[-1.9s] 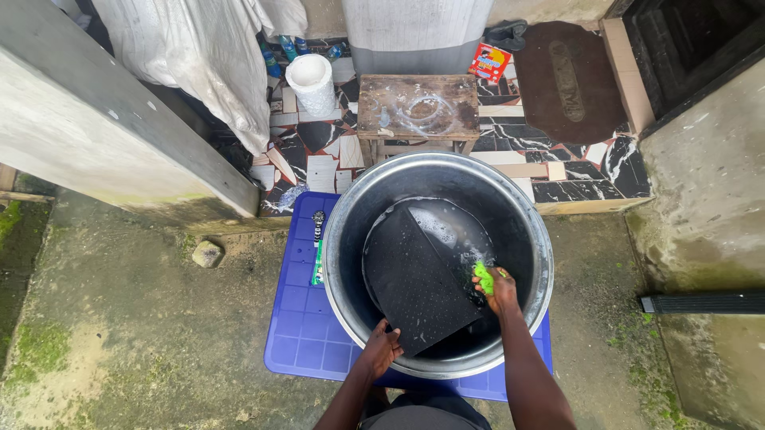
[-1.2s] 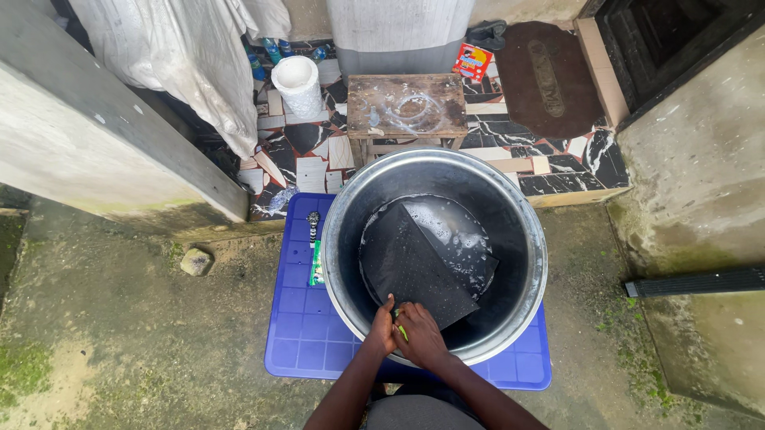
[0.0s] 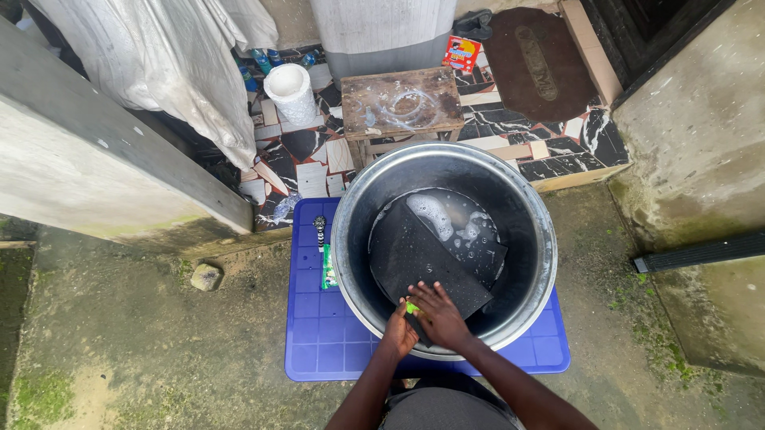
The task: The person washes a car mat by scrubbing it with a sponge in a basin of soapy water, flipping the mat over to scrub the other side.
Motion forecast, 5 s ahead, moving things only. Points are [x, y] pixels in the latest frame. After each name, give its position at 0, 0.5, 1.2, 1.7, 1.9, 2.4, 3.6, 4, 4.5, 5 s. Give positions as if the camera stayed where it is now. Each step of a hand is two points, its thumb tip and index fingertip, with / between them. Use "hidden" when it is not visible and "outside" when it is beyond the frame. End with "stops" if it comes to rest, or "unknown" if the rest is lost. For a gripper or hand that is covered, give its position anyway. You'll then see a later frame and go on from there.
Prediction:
black rubber car mat: [421, 268] [423, 275] [420, 276] [423, 281] [426, 280] [425, 279] [421, 277] [422, 285] stops
green sponge: [412, 308] [456, 265] [408, 323] [453, 267] [441, 284] [413, 325] [418, 309] [458, 267] [403, 310] [449, 266]
left hand: [401, 297]/[419, 297] [423, 308]/[429, 309] [392, 295]/[414, 311] [414, 307]/[425, 311] [417, 305]/[427, 309] [396, 298]/[422, 310] [404, 300]/[426, 307] [411, 301]/[424, 308] [416, 315]/[422, 313] [417, 318]/[407, 304]
right hand: [415, 316]/[408, 299] [457, 270]/[463, 261] [400, 327]/[407, 323] [449, 265]/[457, 270] [433, 281]/[441, 283] [406, 327]/[417, 328] [416, 305]/[420, 302] [457, 260]/[463, 264] [393, 311]/[403, 316] [447, 260]/[453, 263]

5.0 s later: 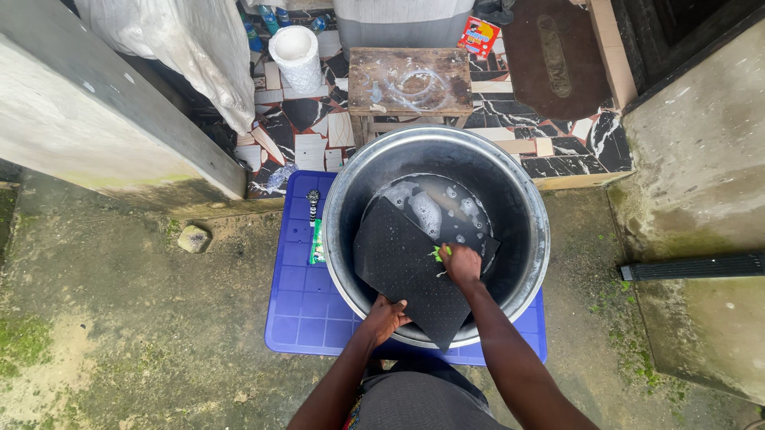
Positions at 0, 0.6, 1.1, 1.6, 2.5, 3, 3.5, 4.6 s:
green sponge: [442, 252] [389, 293] [442, 251] [415, 268] [447, 254] [388, 286] [421, 264] [390, 276]
left hand: [405, 301]/[395, 285] [405, 302]/[407, 288] [408, 306]/[401, 286] [377, 275]/[394, 276] [393, 290]/[402, 292] [371, 279]/[399, 287] stops
right hand: [441, 245]/[447, 250] [380, 297]/[392, 301] [440, 244]/[448, 253] [406, 267]/[413, 267] [447, 247]/[452, 253] [381, 282]/[388, 283] [419, 260]/[425, 258] [380, 278]/[391, 279]

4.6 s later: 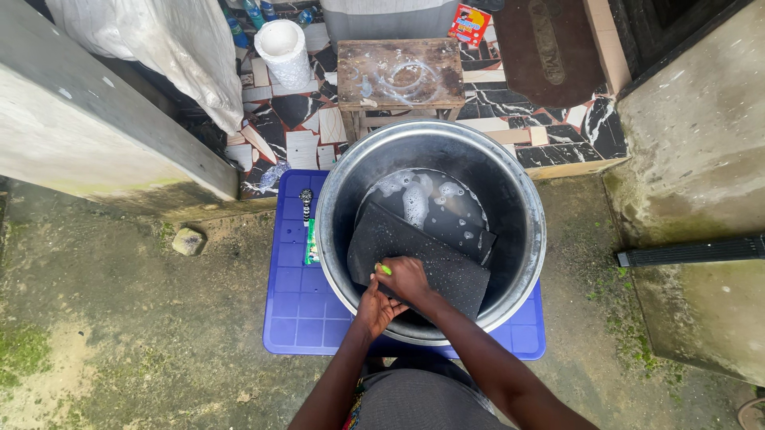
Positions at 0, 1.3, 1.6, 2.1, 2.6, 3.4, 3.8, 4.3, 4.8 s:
green sponge: [385, 269] [383, 275] [446, 269] [411, 268] [378, 278] [379, 282] [385, 288] [432, 302] [379, 281]
right hand: [375, 272]/[386, 272] [379, 273]/[389, 277] [445, 265]/[452, 269] [403, 265]/[408, 265] [376, 276]/[386, 281] [373, 281]/[382, 285] [380, 290]/[390, 291] [429, 303]/[435, 305] [370, 283]/[379, 282]

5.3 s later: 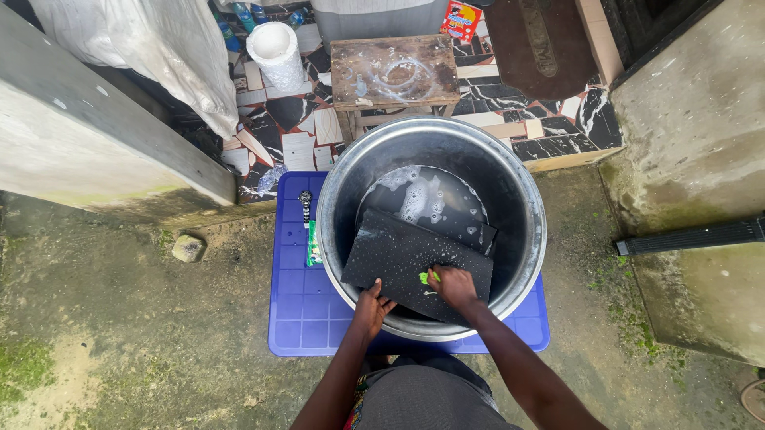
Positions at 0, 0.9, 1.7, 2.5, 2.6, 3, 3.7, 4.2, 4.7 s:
black rubber car mat: [418, 265] [424, 249] [428, 242] [433, 243] stops
green sponge: [429, 277] [423, 299] hidden hidden [416, 283] [411, 293] [406, 293] [423, 293] [385, 264]
left hand: [378, 279]/[387, 278] [387, 262]/[386, 266] [386, 261]/[389, 265] [393, 262]/[393, 269] [392, 262]/[391, 270] [390, 263]/[388, 266] [391, 274]/[386, 265] [385, 271]/[383, 261] [381, 267]/[387, 261]
right hand: [428, 274]/[437, 280] [421, 305]/[421, 292] [430, 291]/[429, 291] [420, 289]/[423, 281] [411, 287]/[415, 279] [413, 301]/[416, 294] [404, 301]/[404, 294] [413, 285]/[417, 297] [373, 260]/[384, 270]

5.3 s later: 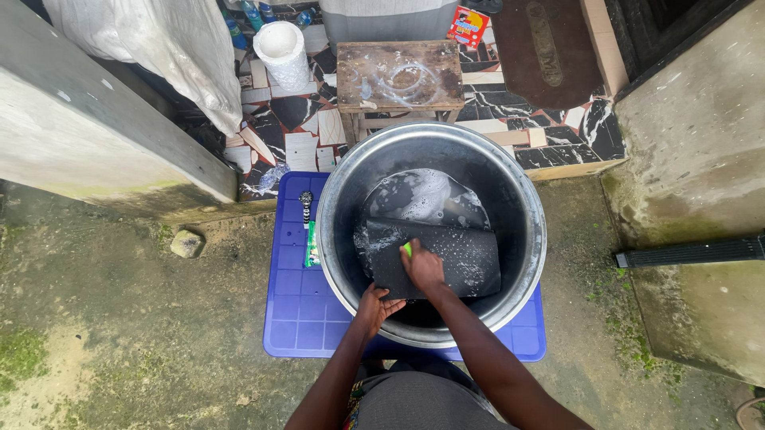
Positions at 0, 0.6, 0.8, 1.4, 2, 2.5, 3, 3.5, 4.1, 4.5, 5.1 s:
green sponge: [408, 250] hidden hidden hidden hidden hidden [417, 292] [425, 289] [434, 286] [439, 284] [417, 264]
left hand: [385, 290]/[389, 279] [385, 296]/[388, 283] [386, 302]/[388, 284] [387, 302]/[387, 286] [374, 299]/[385, 294] [380, 288]/[393, 295] stops
right hand: [400, 250]/[411, 246] [381, 286]/[391, 291] [389, 285]/[400, 293] [448, 261]/[452, 270] [375, 290]/[386, 299] [377, 310]/[383, 306] [418, 289]/[426, 295] [381, 287]/[386, 287] [439, 266]/[448, 277] [444, 267]/[448, 269] [417, 268]/[421, 261]

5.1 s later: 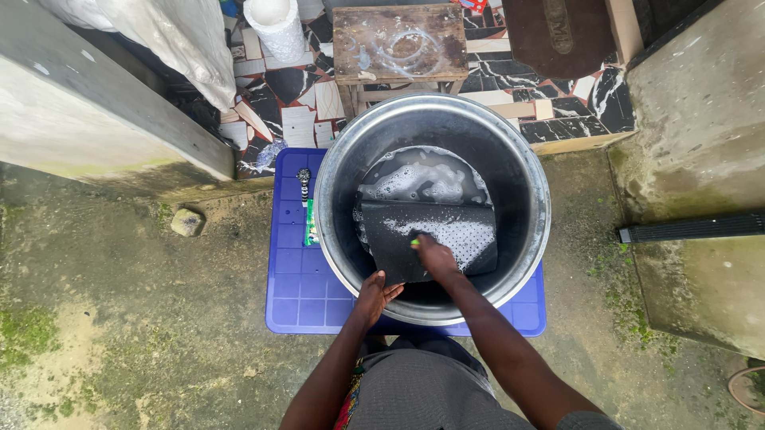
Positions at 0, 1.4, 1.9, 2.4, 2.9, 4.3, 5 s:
green sponge: [416, 242] hidden [423, 289] [455, 271] [385, 263] [391, 266] [388, 252]
left hand: [381, 270]/[393, 271] [382, 268]/[391, 265] [381, 270]/[387, 266] [382, 271]/[389, 266] [383, 272]/[393, 269] [394, 288]/[388, 264] [393, 288]/[385, 268]
right hand: [417, 247]/[420, 240] [421, 279]/[427, 270] [426, 298]/[423, 295] [449, 257]/[444, 261] [382, 245]/[381, 253] [389, 248]/[399, 264] [372, 255]/[392, 252]

